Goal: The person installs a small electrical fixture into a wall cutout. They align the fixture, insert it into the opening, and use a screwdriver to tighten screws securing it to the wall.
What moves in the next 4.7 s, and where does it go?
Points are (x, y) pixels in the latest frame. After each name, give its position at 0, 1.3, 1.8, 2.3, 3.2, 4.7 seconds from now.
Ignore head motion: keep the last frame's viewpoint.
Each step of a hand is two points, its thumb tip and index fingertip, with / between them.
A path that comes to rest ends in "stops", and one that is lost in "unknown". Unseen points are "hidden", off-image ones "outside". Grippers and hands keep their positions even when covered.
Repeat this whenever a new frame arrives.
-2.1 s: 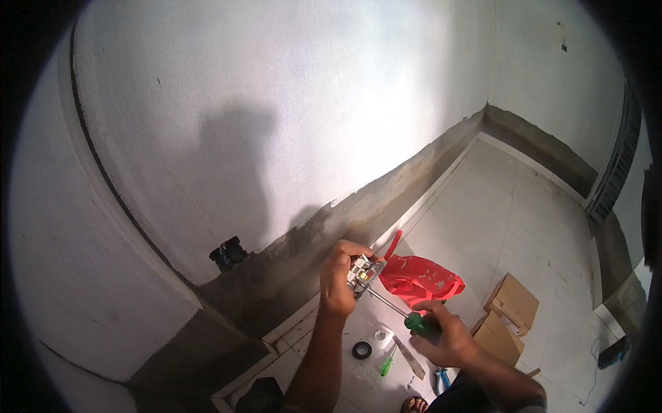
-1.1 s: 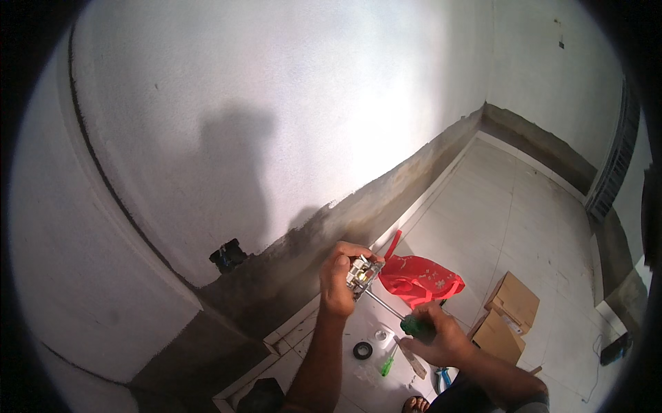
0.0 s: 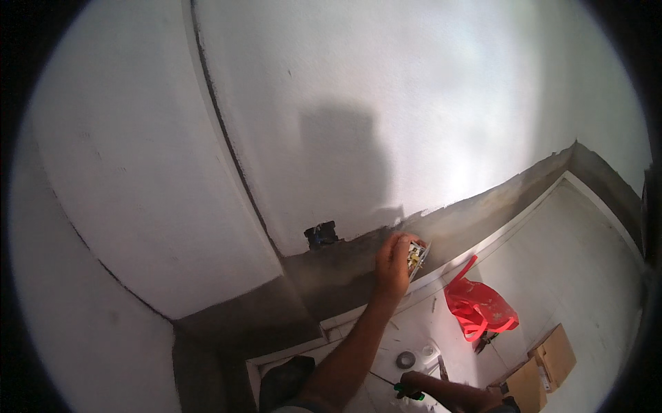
gray metal electrical socket: (417, 256) (397, 251) (383, 254) (387, 253) (380, 251) (337, 227)
left hand: (403, 239)/(418, 241) (313, 246)/(324, 247) (327, 238)/(331, 241) (318, 246)/(316, 239) (332, 246)/(329, 240) (325, 241)/(327, 241)
right hand: (397, 399)/(408, 392) (395, 259)/(394, 254) (384, 262)/(380, 260) (387, 262)/(382, 259) (379, 257)/(376, 257) (349, 233)/(343, 236)

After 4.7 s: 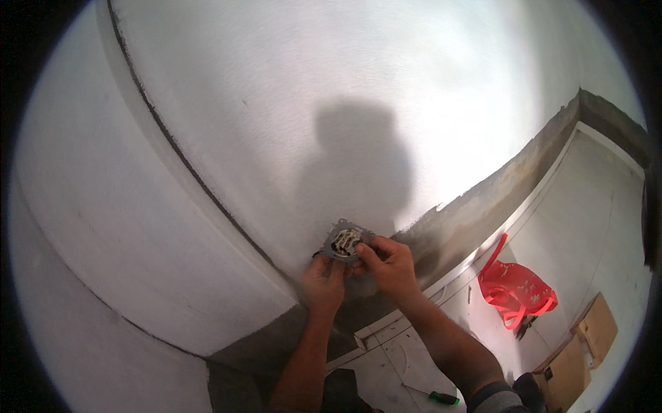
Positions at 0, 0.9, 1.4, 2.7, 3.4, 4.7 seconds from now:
gray metal electrical socket: (346, 243) (344, 237) (339, 240) (345, 239) (340, 238) (364, 243)
right hand: (360, 248)/(355, 250) (356, 245)/(351, 257) (352, 247)/(350, 254) (356, 245)/(349, 254) (353, 248)/(350, 253) (373, 252)/(368, 254)

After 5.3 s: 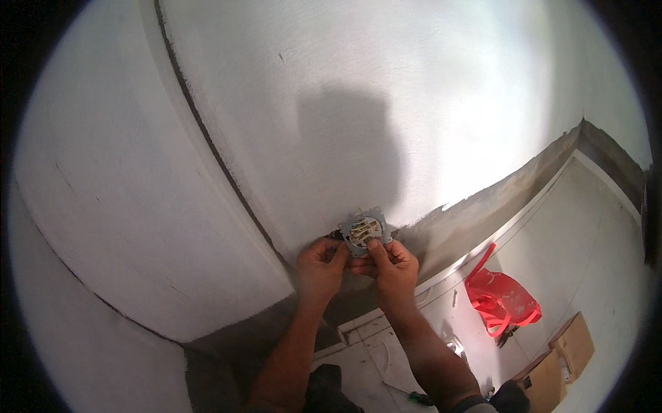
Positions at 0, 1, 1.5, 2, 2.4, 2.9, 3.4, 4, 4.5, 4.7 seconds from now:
gray metal electrical socket: (365, 231) (363, 234) (357, 234) (357, 236) (349, 237) (351, 234) (351, 233) (349, 234) stops
left hand: (344, 244)/(344, 245) (343, 246)/(343, 246) (342, 248)/(343, 248) (337, 249)/(337, 244) (333, 251)/(338, 243) (328, 252)/(333, 249) (332, 252)/(335, 254) (333, 257)/(329, 264) (328, 256)/(327, 263) (324, 250)/(327, 257)
right hand: (375, 241)/(369, 247) (372, 243)/(366, 245) (369, 239)/(367, 245) (367, 243)/(362, 243) (365, 241)/(366, 238) (366, 236)/(367, 240) (364, 234)/(367, 240) (363, 235)/(364, 240) (360, 234)/(361, 237) (361, 233)/(362, 234)

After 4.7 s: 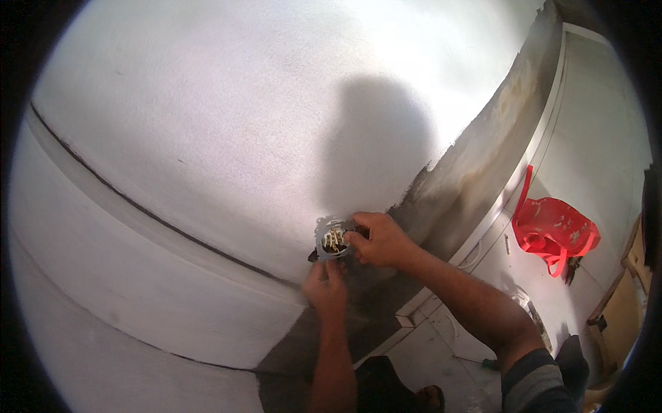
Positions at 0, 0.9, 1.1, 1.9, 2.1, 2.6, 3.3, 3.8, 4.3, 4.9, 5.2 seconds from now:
gray metal electrical socket: (335, 240) (332, 241) (330, 242) (331, 244) (335, 242) (332, 246) (329, 249) (329, 253) (331, 252) (330, 257) (322, 255)
left hand: (328, 260)/(336, 265) (328, 254)/(335, 252) (329, 256)/(334, 251) (323, 259)/(329, 255) (325, 257)/(330, 252) (325, 258)/(331, 252) (326, 263)/(330, 256) (325, 264)/(329, 256) (304, 261)/(333, 260) (312, 250)/(337, 242) (300, 249)/(327, 237)
right hand: (350, 234)/(354, 233) (349, 238)/(355, 232) (348, 239)/(353, 233) (345, 245)/(353, 235) (348, 243)/(356, 233) (346, 243)/(347, 231) (346, 247)/(334, 233) (345, 245)/(327, 237) (348, 245)/(328, 237) (342, 254)/(325, 246) (337, 249)/(322, 245)

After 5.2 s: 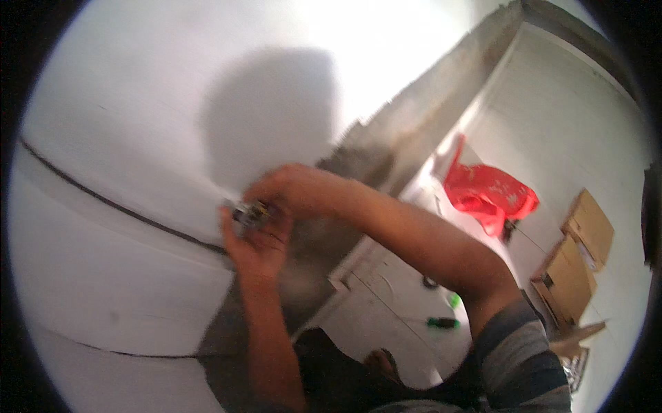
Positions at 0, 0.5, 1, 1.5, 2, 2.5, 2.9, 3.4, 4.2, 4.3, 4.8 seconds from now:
gray metal electrical socket: (250, 214) (254, 197) (249, 193) (260, 193) stops
green and black screwdriver: (432, 322) (432, 322) (432, 322) (406, 246) (341, 242) (339, 243) (341, 239) (344, 236) (348, 238) (340, 240) (341, 237)
left hand: (226, 208)/(255, 193) (237, 195)/(256, 183) (234, 194)/(258, 181) (234, 191)/(269, 186) (228, 194)/(265, 187) stops
right hand: (266, 205)/(250, 201) (305, 186)/(296, 163) (445, 321)/(450, 309) (418, 259)/(416, 248) (348, 261)/(347, 231) (338, 266)/(339, 232) (340, 263)/(338, 233) (341, 256)/(348, 232) (343, 248)/(350, 227) (339, 249)/(342, 233) (342, 249)/(339, 232)

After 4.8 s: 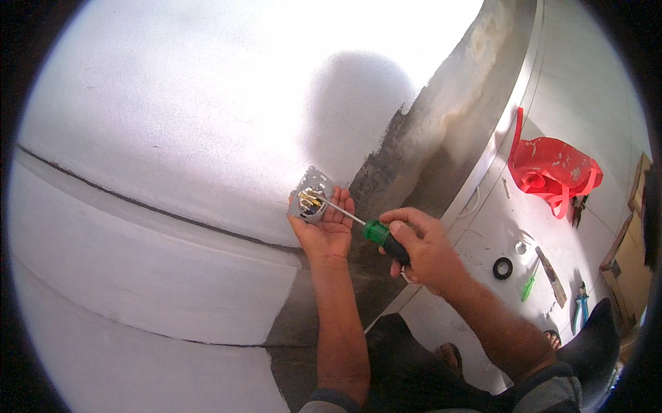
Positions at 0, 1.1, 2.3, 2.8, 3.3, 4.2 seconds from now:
green and black screwdriver: (373, 229) (375, 231) (373, 253) (370, 247) (368, 246) (364, 242)
right hand: (386, 241)/(385, 225) (380, 247)/(385, 233) (385, 268)/(388, 251) (380, 269)/(380, 252) (383, 270)/(376, 252) (377, 259)/(378, 238)

